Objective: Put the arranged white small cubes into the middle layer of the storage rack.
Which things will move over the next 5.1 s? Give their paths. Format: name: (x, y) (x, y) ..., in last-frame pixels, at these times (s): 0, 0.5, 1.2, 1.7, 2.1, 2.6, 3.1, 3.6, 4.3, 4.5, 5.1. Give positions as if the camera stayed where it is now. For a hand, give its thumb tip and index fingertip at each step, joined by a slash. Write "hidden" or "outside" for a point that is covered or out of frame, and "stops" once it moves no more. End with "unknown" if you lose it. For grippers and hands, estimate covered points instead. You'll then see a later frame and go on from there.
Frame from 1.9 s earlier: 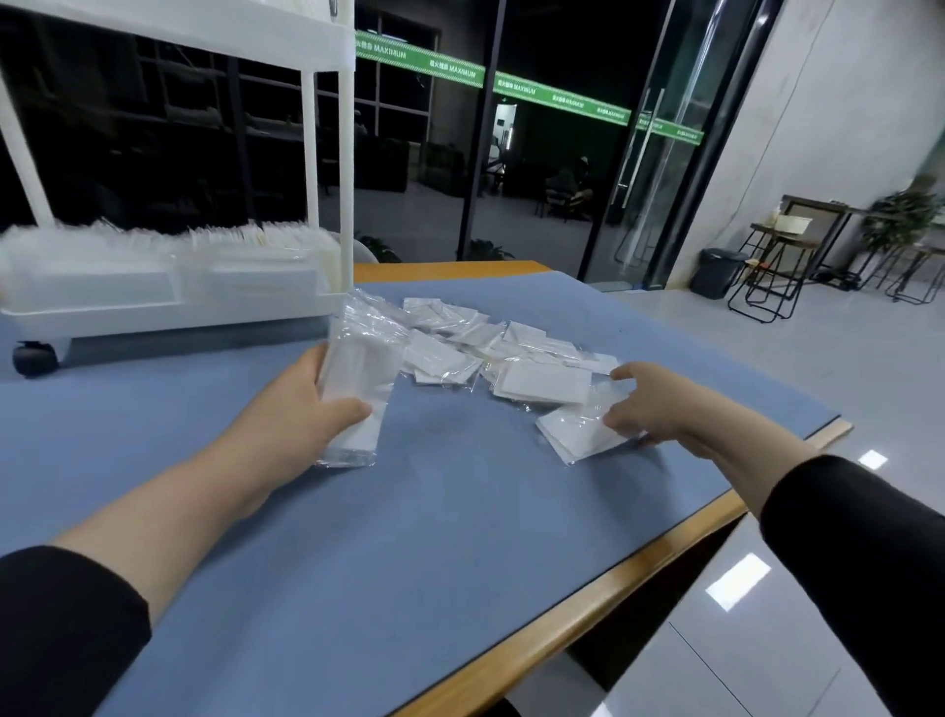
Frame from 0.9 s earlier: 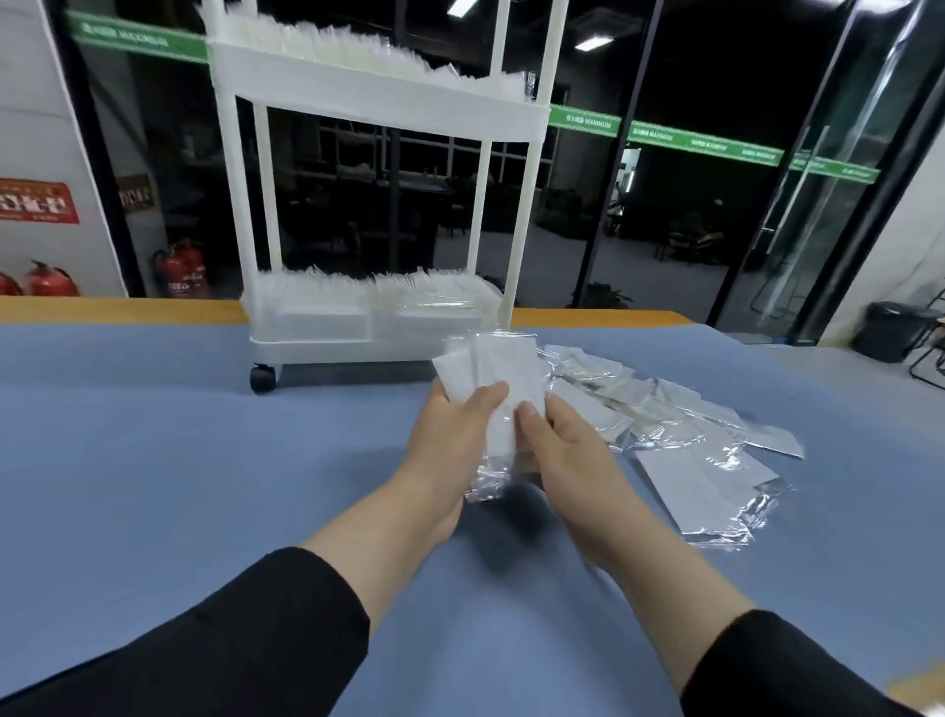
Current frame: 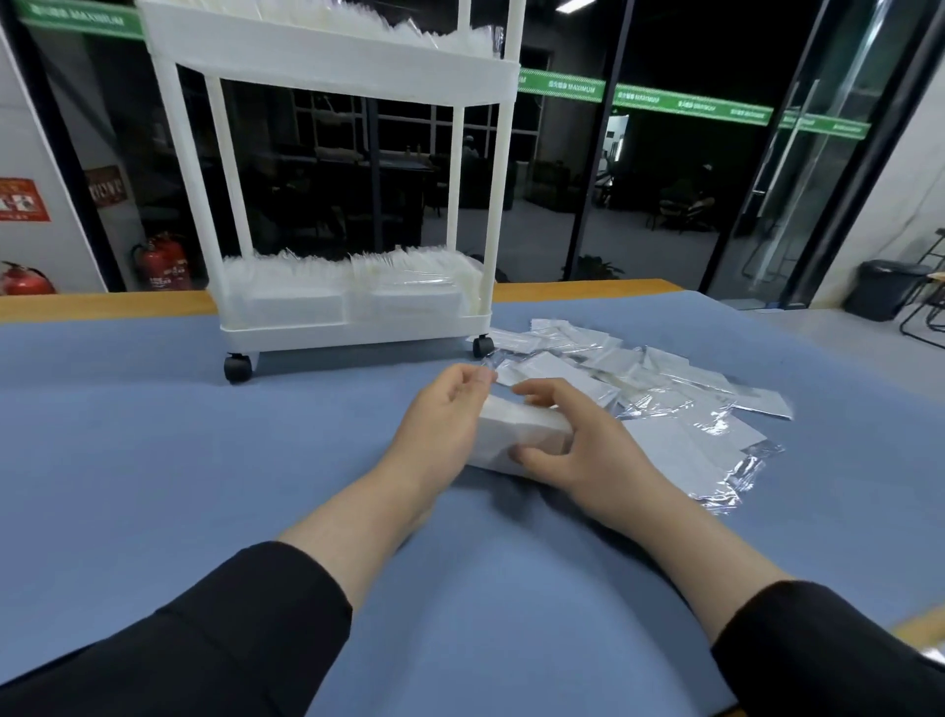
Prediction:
stack of white plastic-wrapped packets: (514, 436) (533, 443) (569, 467) (575, 469) (565, 471) (515, 445) (514, 442) (512, 436) (525, 451) (526, 449) (527, 441)
white plastic-wrapped packet: (679, 458) (679, 458) (674, 411) (609, 428) (609, 439) (560, 415) hidden hidden hidden hidden hidden
white plastic-wrapped packet: hidden hidden hidden hidden (628, 414) (628, 432) (623, 432) (615, 425) (584, 358) (546, 389) (538, 391)
left hand: (484, 367)/(497, 376) (501, 443)/(504, 417) (538, 467)/(544, 428) (540, 469)/(554, 416) (543, 474)/(556, 433) (490, 449)/(498, 419) (496, 447)/(499, 411) (499, 448)/(494, 411) (504, 456)/(500, 417) (502, 450)/(495, 384) (500, 440)/(490, 390)
right hand: (512, 453)/(513, 392) (645, 396)/(682, 379) (703, 424)/(706, 430) (634, 443)/(622, 444) (672, 418)/(670, 433) (648, 459)/(614, 407) (659, 447)/(609, 415) (651, 437)/(629, 432) (623, 374)/(625, 379) (578, 384)/(582, 394) (559, 445)/(561, 394)

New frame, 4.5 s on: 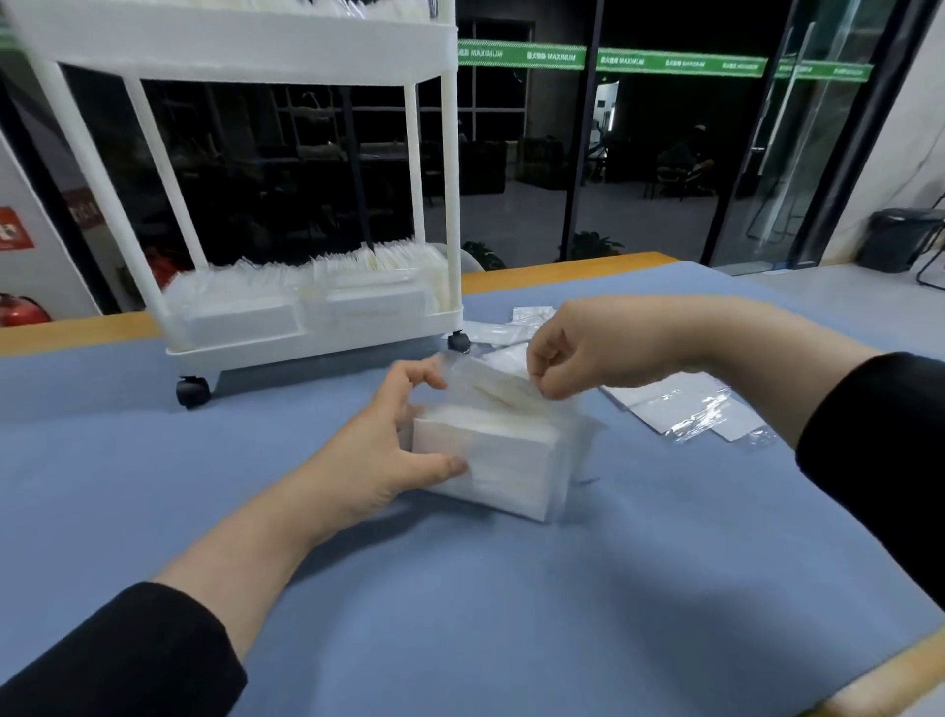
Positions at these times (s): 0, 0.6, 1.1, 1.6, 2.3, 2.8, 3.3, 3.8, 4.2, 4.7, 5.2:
stack of white plastic-wrapped packets: (490, 461) (489, 452) (453, 466) (467, 467) (214, 249) (321, 10) outside outside outside outside outside
left hand: (465, 464)/(451, 391) (464, 451)/(448, 397) (394, 388)/(414, 392) (462, 437)/(427, 386) (205, 304)/(198, 224) (311, 53)/outside outside outside outside outside outside
right hand: (542, 384)/(548, 394) (520, 458)/(525, 396) (466, 478)/(478, 417) (496, 476)/(487, 424) (265, 296)/(252, 215) (320, 28)/(314, 2) outside outside outside outside outside

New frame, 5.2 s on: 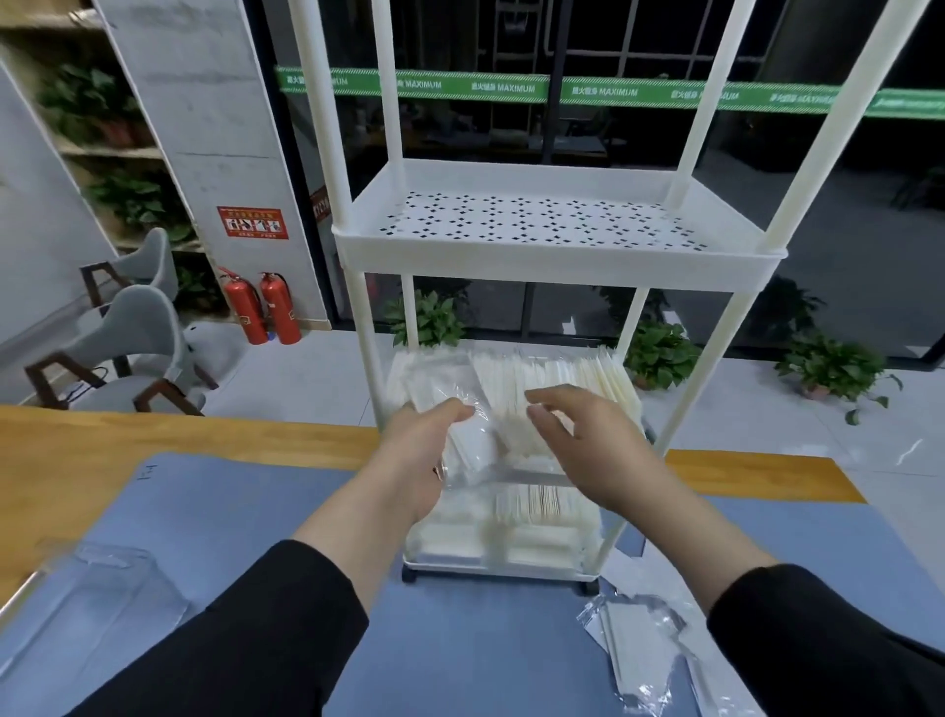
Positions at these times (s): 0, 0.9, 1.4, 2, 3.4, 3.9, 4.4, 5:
stack of white plastic-wrapped packets: (455, 418) (480, 385) (524, 357) (527, 363) (527, 392) hidden hidden hidden
left hand: (480, 409)/(459, 408) (484, 377)/(454, 362) (532, 354)/(496, 331) (537, 358)/(503, 332) (535, 361)/(507, 330) (524, 375)/(499, 344) (532, 389)/(507, 358) (610, 610)/(578, 624)
right hand: (533, 406)/(525, 390) (529, 395)/(546, 396) (552, 404)/(553, 389) (552, 412)/(552, 403) (574, 389)/(593, 372) (548, 397)/(566, 364) (538, 420)/(554, 378) (699, 631)/(693, 627)

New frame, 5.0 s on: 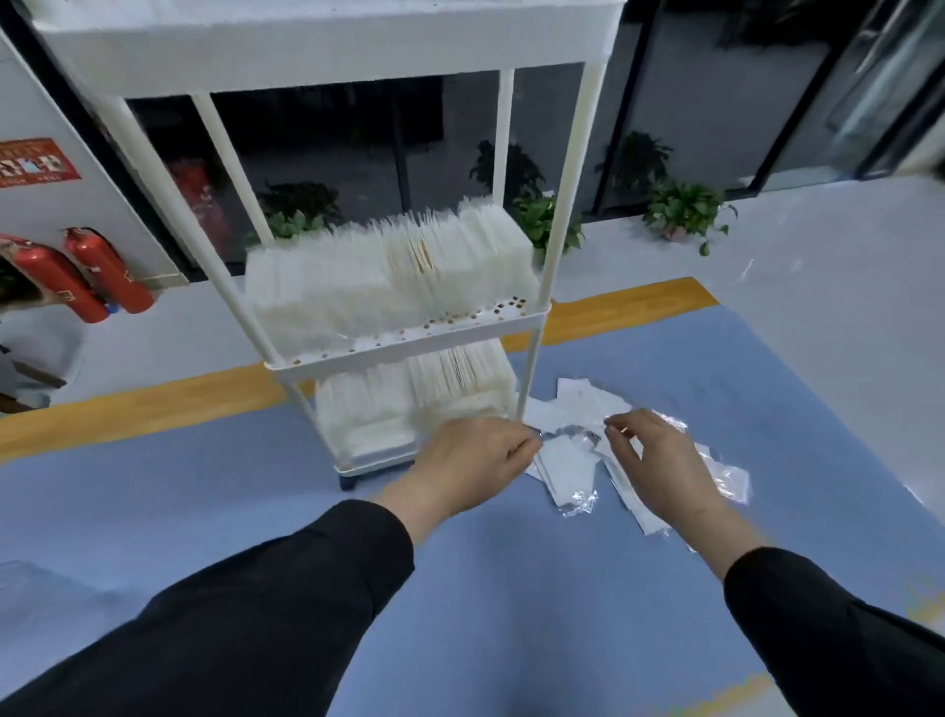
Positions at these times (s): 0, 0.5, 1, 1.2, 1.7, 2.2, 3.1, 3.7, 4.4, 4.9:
second stack of white wrapped packets: (567, 470) (567, 470) (589, 464) (588, 470) (575, 439) (564, 433) (602, 423) (590, 451) (590, 474) (581, 461)
small bunch of white wrapped packets: (588, 401) (588, 401) (588, 401) (588, 401) (588, 401) (579, 412) (620, 423) hidden hidden hidden
left hand: (536, 436)/(511, 457) (558, 483)/(548, 492) (596, 462)/(553, 473) (592, 466)/(564, 470) (582, 439)/(572, 428) (566, 433)/(566, 422) (602, 417)/(597, 409) (558, 419)/(554, 418) (571, 436)/(571, 460) (559, 452)/(556, 454)
right hand: (612, 430)/(608, 430) (665, 527)/(675, 506) (657, 484)/(661, 477) (643, 444)/(651, 436) (591, 396)/(613, 385) (587, 403)/(601, 393) (634, 401)/(629, 377) (614, 456)/(588, 439) (594, 492)/(588, 462) (591, 467)/(596, 455)

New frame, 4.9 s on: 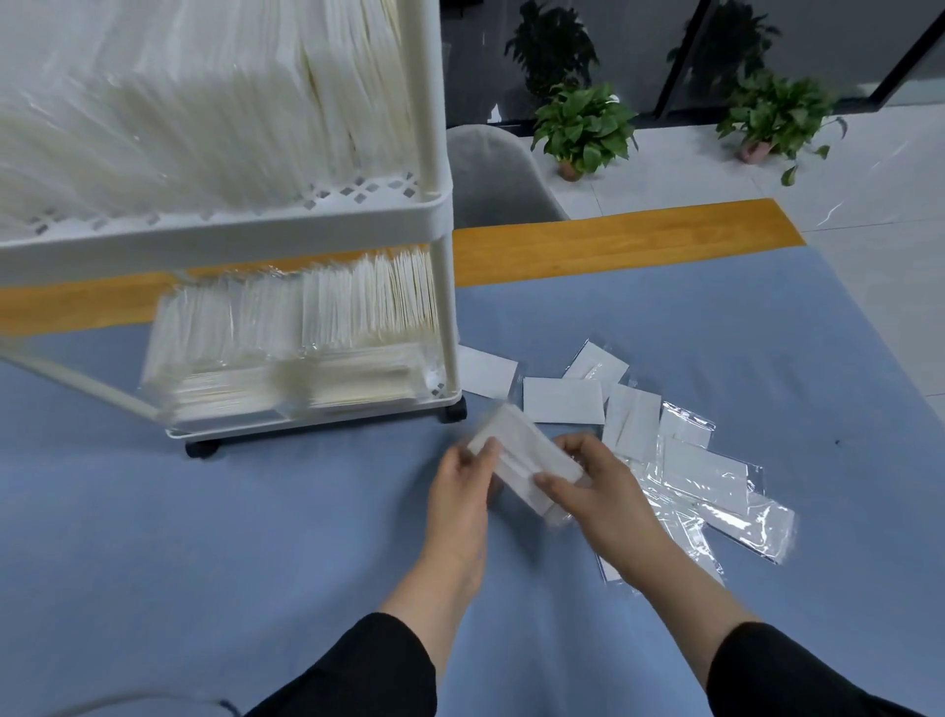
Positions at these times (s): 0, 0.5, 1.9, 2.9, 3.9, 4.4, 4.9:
second stack of white wrapped packets: (526, 461) (458, 495) (493, 469) (523, 449) (524, 476) (523, 479) (534, 498)
white plastic-wrapped packet: (487, 373) (486, 373) (495, 463) hidden hidden hidden hidden
white plastic-wrapped packet: (563, 401) hidden (559, 403) (530, 440) hidden hidden hidden
white plastic-wrapped packet: (596, 368) (596, 368) (596, 368) (577, 374) (528, 472) hidden hidden
few white wrapped packets: (632, 423) (632, 423) (632, 423) (632, 423) (627, 428) (665, 447) (543, 488)
left hand: (494, 444)/(494, 443) (458, 470)/(462, 455) (506, 454)/(512, 440) (533, 420)/(527, 413) (534, 455)/(534, 444) (531, 460)/(538, 450) (559, 492)/(565, 479)
right hand: (537, 476)/(548, 457) (496, 381)/(512, 353) (562, 399)/(572, 380) (595, 361)/(612, 367) (627, 479)/(635, 464) (680, 472)/(685, 486) (554, 521)/(575, 492)

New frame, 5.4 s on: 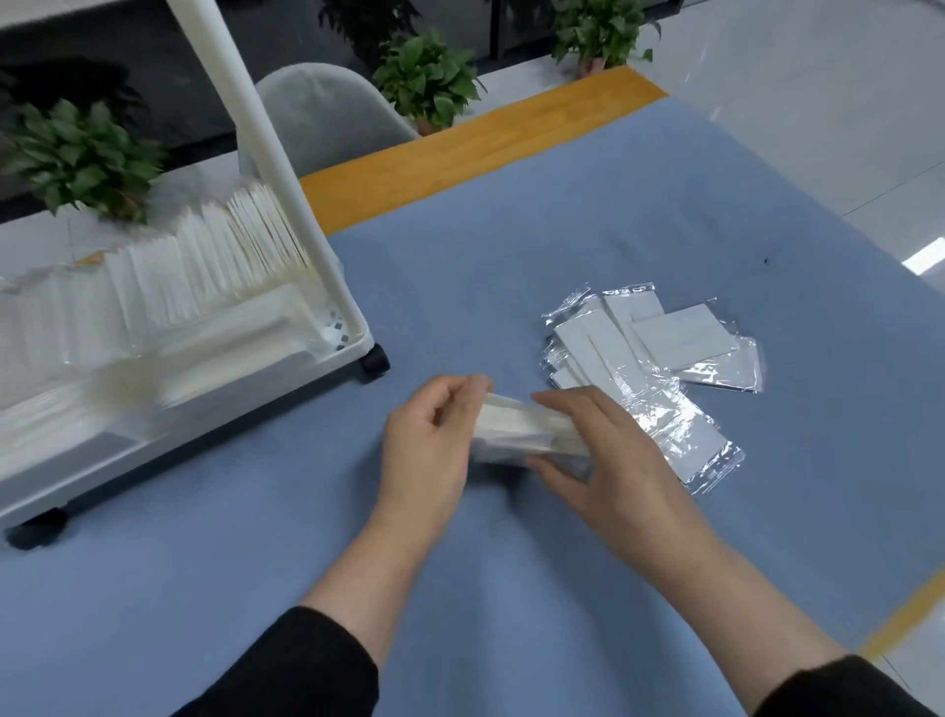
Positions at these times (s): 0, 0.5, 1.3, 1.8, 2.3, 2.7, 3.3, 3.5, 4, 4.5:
second stack of white wrapped packets: (520, 435) (535, 437) (513, 443) (517, 431) (490, 440) (472, 434) stops
loose bunch of white wrapped packets: (605, 355) (605, 355) (605, 355) (605, 355) (605, 355) (607, 343) (636, 350) (645, 338) (675, 328) (704, 271)
left hand: (477, 373)/(491, 384) (533, 448)/(512, 385) (471, 396)/(477, 393) (452, 374)/(431, 346) (472, 403)/(434, 354) (568, 369)/(573, 362) (624, 347)/(561, 327) (627, 349)/(579, 301) (663, 306)/(647, 314) (687, 267)/(669, 276)
right hand: (535, 460)/(534, 400) (558, 455)/(560, 403) (531, 469)/(537, 405) (532, 439)/(543, 413) (620, 397)/(639, 360) (572, 422)/(633, 346) (674, 368)/(652, 301) (684, 351)/(684, 335) (672, 289)/(675, 287) (698, 299)/(689, 275)

